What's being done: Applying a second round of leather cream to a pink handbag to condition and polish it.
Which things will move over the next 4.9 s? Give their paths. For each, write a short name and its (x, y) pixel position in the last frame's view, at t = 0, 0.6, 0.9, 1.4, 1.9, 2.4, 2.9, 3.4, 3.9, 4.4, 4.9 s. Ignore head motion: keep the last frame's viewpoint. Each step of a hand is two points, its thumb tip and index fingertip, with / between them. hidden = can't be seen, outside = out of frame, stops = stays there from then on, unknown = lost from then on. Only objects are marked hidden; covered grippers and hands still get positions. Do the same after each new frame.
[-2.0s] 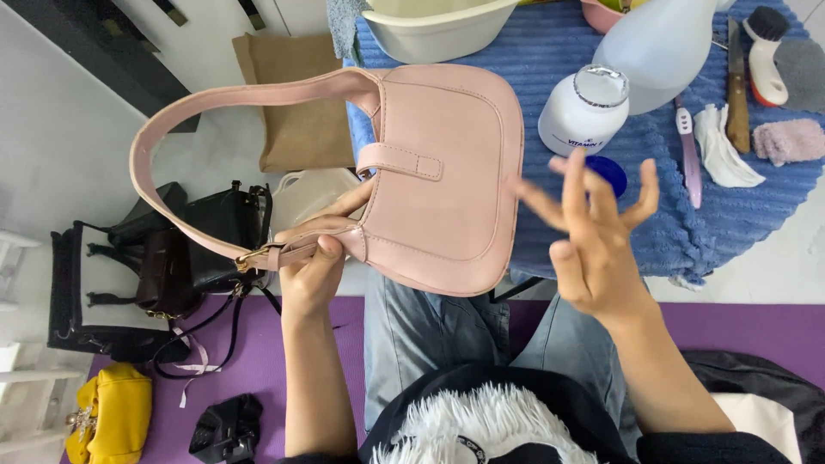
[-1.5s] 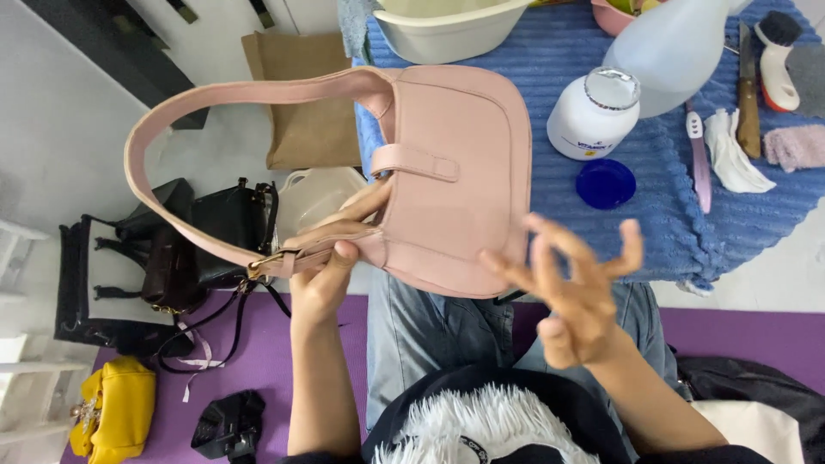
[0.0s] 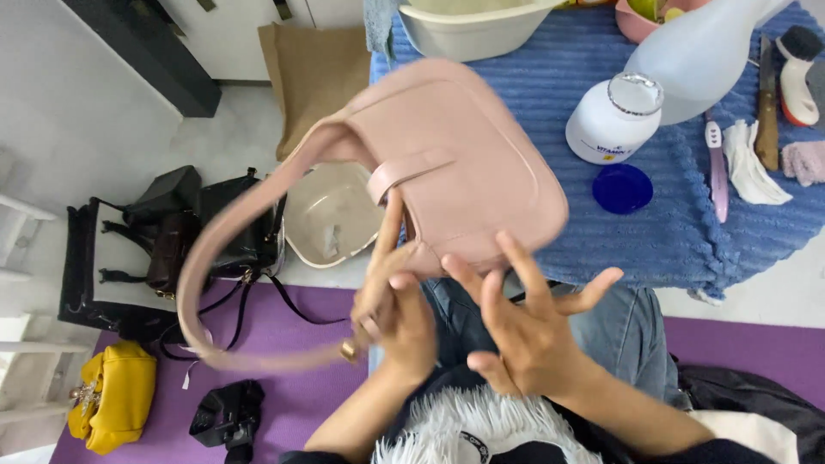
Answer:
pink leather handbag: (458, 168) (434, 165) (437, 159) (453, 140) (462, 129) (462, 130) (463, 128) (465, 128) (463, 127) (468, 122) (456, 150)
left hand: (402, 277)/(426, 237) (431, 280)/(438, 245) (432, 272)/(438, 239) (438, 255)/(442, 221) (445, 248)/(453, 213) (445, 245)/(453, 213) (445, 245)/(451, 210) (445, 242)/(453, 211) (445, 240)/(454, 207) (445, 233)/(459, 205) (362, 219)/(378, 207)
right hand: (482, 357)/(498, 268) (511, 291)/(511, 203) (538, 241)/(531, 172) (543, 243)/(534, 180) (507, 276)/(527, 199) (485, 282)/(519, 201) (516, 258)/(553, 186) (489, 286)/(512, 206) (528, 256)/(560, 174) (555, 233)/(580, 163) (565, 235)/(571, 159)

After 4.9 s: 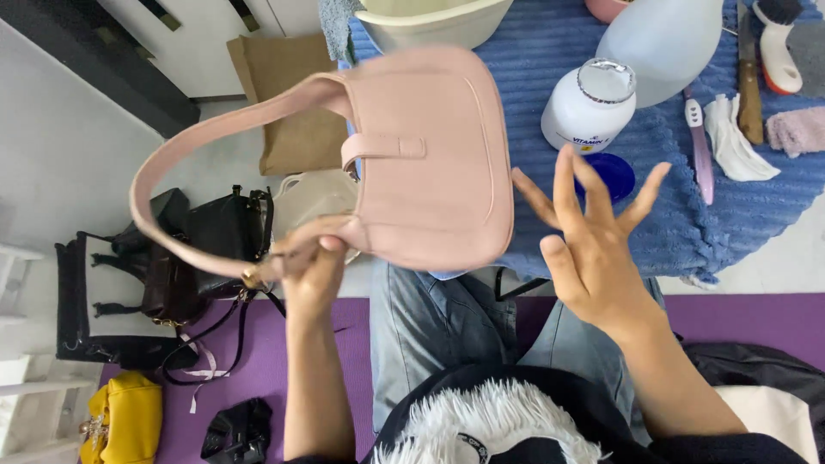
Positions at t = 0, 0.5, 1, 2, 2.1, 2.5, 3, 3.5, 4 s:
pink leather handbag: (425, 159) (430, 182) (433, 185) (430, 174) (433, 164) (444, 155) (412, 143) stops
left hand: (335, 240)/(352, 224) (303, 208)/(331, 215) (306, 211)/(338, 216) (361, 268)/(384, 249) (379, 277)/(397, 251) (401, 280)/(417, 243) (412, 282)/(415, 242) (418, 275)/(420, 233) (424, 273)/(426, 231)
right hand: (541, 241)/(541, 159) (540, 228)/(552, 133) (525, 286)/(496, 199) (532, 325)/(545, 225) (490, 353)/(508, 257) (488, 340)/(509, 236) (521, 325)/(533, 232) (491, 301)/(540, 199) (513, 298)/(529, 245)

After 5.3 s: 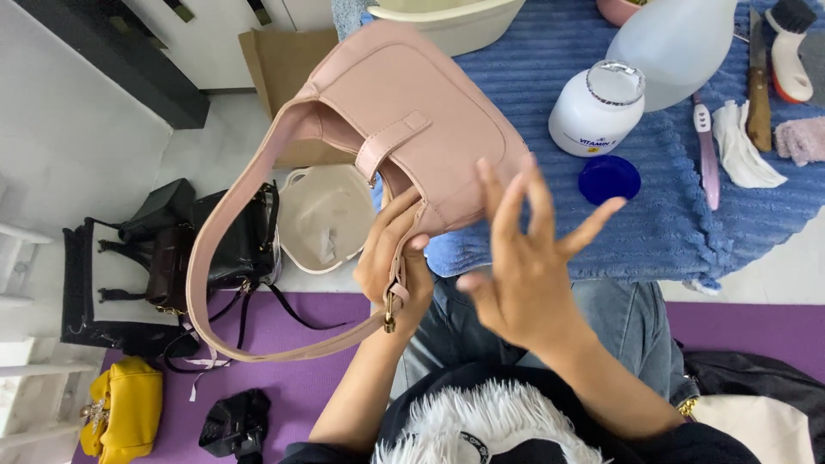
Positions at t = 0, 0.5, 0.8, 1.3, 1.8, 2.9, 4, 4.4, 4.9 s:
left hand: (416, 241)/(423, 208) (406, 233)/(421, 208) (411, 236)/(419, 209) (413, 233)/(419, 205) (422, 237)/(426, 209) (385, 230)/(398, 202) (393, 230)/(403, 212) (393, 227)/(408, 207) (389, 211)/(402, 198)
right hand: (455, 294)/(508, 179) (473, 293)/(528, 202) (497, 267)/(551, 183) (467, 286)/(516, 189) (498, 249)/(544, 163) (616, 86)/(638, 12) (480, 278)/(515, 188) (477, 286)/(504, 191) (492, 278)/(483, 211)

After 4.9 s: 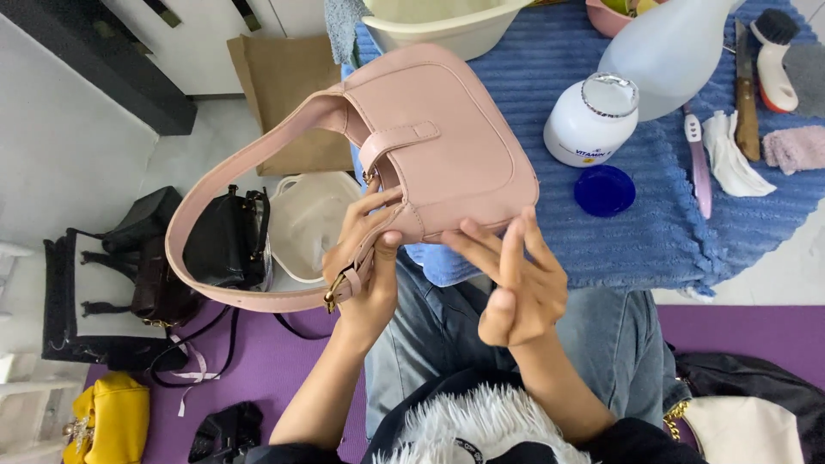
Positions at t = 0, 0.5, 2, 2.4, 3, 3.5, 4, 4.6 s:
pink leather handbag: (441, 142) (439, 143) (441, 175) (443, 174) (441, 170) stops
left hand: (391, 225)/(404, 211) (372, 231)/(390, 218) (435, 257)/(326, 180) (411, 260)/(374, 193) (388, 254)/(351, 183) (387, 247)/(352, 183) stops
right hand: (498, 294)/(489, 226) (529, 310)/(540, 209) (543, 274)/(557, 191) (597, 110)/(631, 20) (519, 308)/(517, 250) (459, 327)/(476, 249) (501, 288)/(507, 216) (500, 274)/(504, 187)

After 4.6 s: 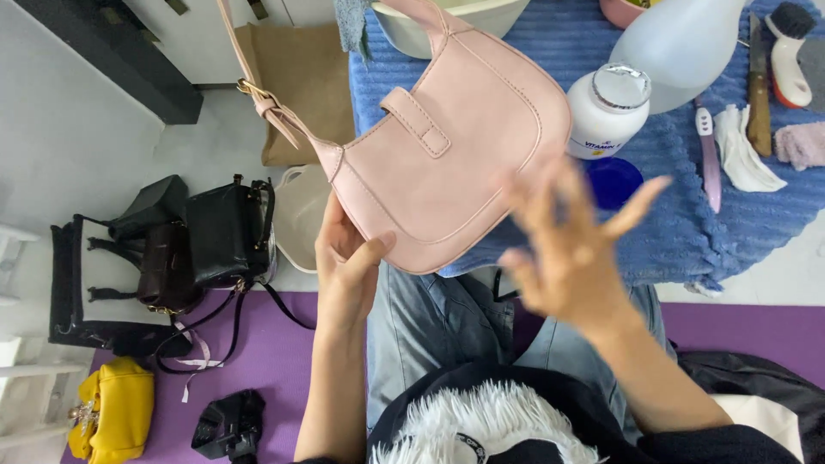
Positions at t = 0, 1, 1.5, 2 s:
left hand: (390, 234)/(361, 168) (385, 226)/(347, 180) stops
right hand: (503, 263)/(509, 177) (495, 283)/(499, 209) (497, 277)/(512, 216) (511, 246)/(558, 179)

